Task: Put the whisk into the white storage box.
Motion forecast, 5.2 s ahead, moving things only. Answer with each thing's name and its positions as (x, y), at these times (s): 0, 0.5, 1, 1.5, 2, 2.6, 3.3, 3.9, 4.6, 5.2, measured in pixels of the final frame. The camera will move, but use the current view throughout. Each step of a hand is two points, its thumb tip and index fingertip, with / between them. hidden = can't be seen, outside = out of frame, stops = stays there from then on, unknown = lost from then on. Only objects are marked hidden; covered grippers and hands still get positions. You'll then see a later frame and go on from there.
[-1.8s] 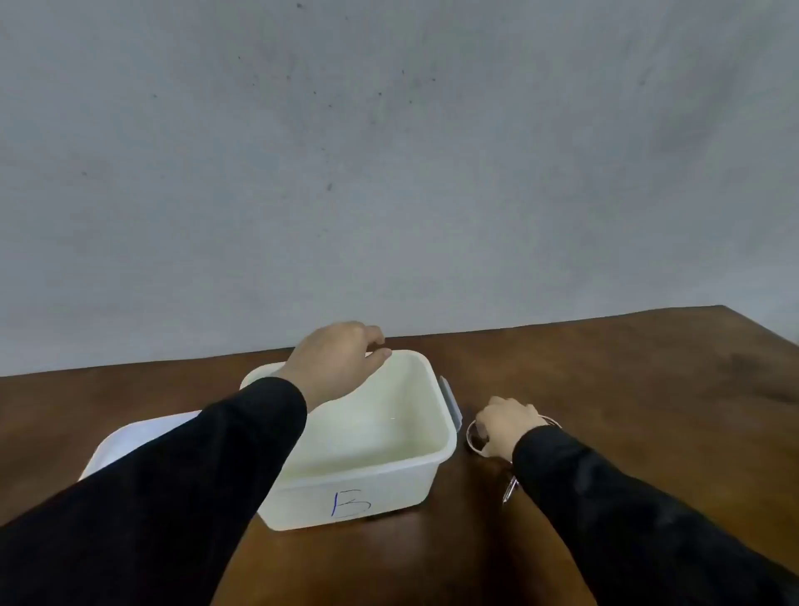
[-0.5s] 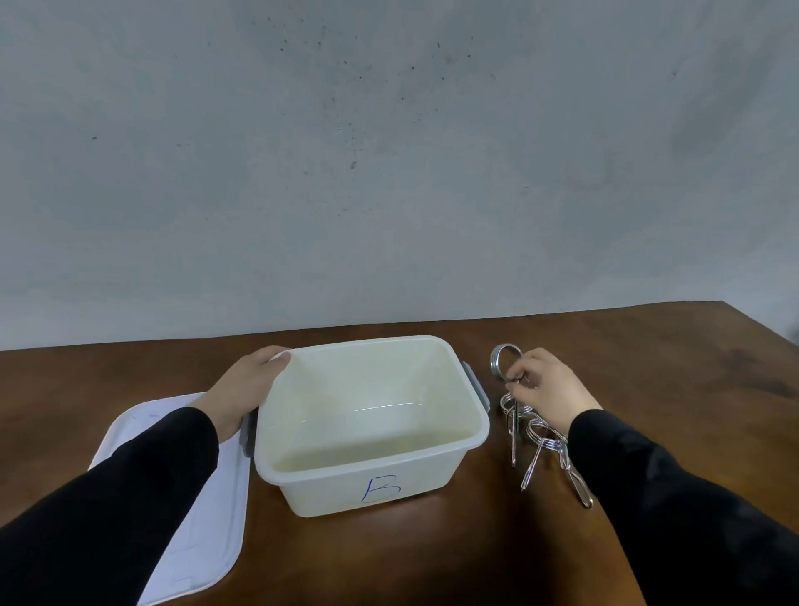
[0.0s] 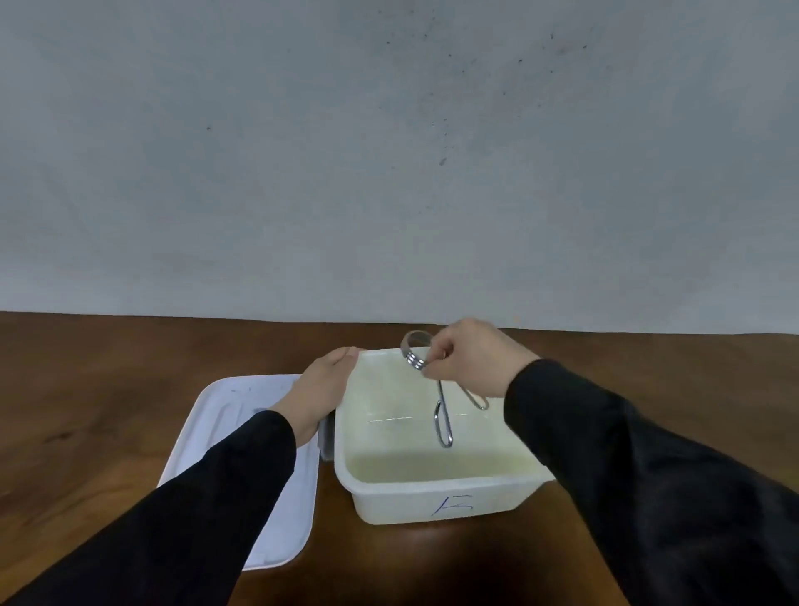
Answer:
metal spring clip whisk: (437, 379) (376, 446) stops
metal spring clip whisk: (596, 441) (596, 441) (596, 441) (596, 443) (591, 423) (399, 419) (376, 438) (383, 434) stops
metal spring clip whisk: (648, 459) (648, 459) (648, 459) (648, 459) (648, 459) (648, 459) (648, 459) (648, 459) (649, 429) (475, 414)
right hand: (423, 371)/(429, 374) (361, 446)/(369, 426) (545, 321)/(555, 343) (588, 438)/(604, 426) (581, 416)/(596, 418) (389, 413)/(401, 409) (354, 428)/(369, 423) (610, 403)/(627, 415) (636, 427)/(649, 435) (459, 403)/(481, 406)

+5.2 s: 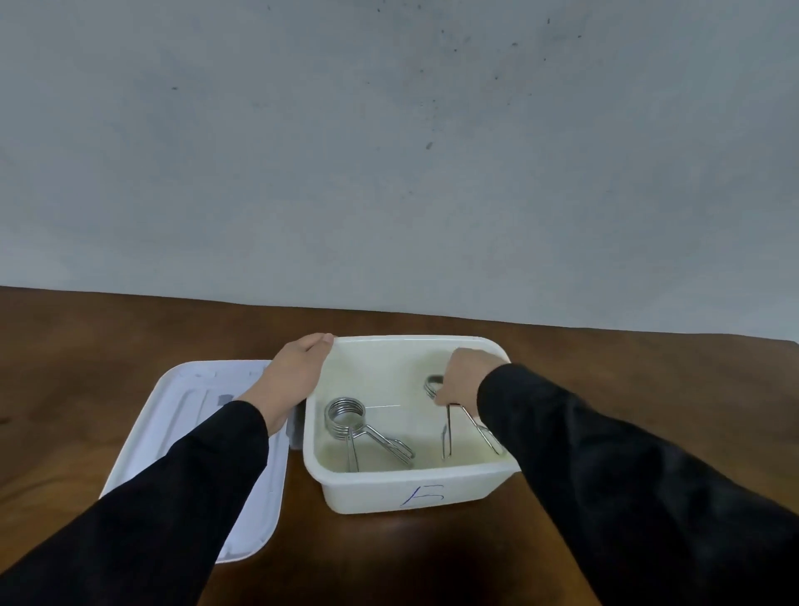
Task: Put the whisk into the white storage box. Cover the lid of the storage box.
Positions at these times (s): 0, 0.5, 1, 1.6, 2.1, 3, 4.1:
metal spring clip whisk: (452, 406) (446, 428) (446, 428) (446, 428) (446, 428) hidden hidden
metal spring clip whisk: hidden hidden (596, 474) (550, 319) (446, 419) hidden hidden
white storage box lid: (204, 454) (204, 454) (204, 454) (204, 454) (204, 454) (198, 455) (421, 360)
left hand: (328, 334)/(346, 353) (326, 333)/(346, 349) (329, 333)/(346, 348) (329, 331)/(344, 350) (328, 332)/(343, 353) (294, 534)/(265, 537) (335, 321)/(337, 328)
right hand: (436, 394)/(458, 398) (437, 364)/(447, 375) (573, 453)/(604, 455) (532, 310)/(552, 324) (433, 415)/(449, 398) (388, 414)/(408, 433) (528, 337)/(523, 316)

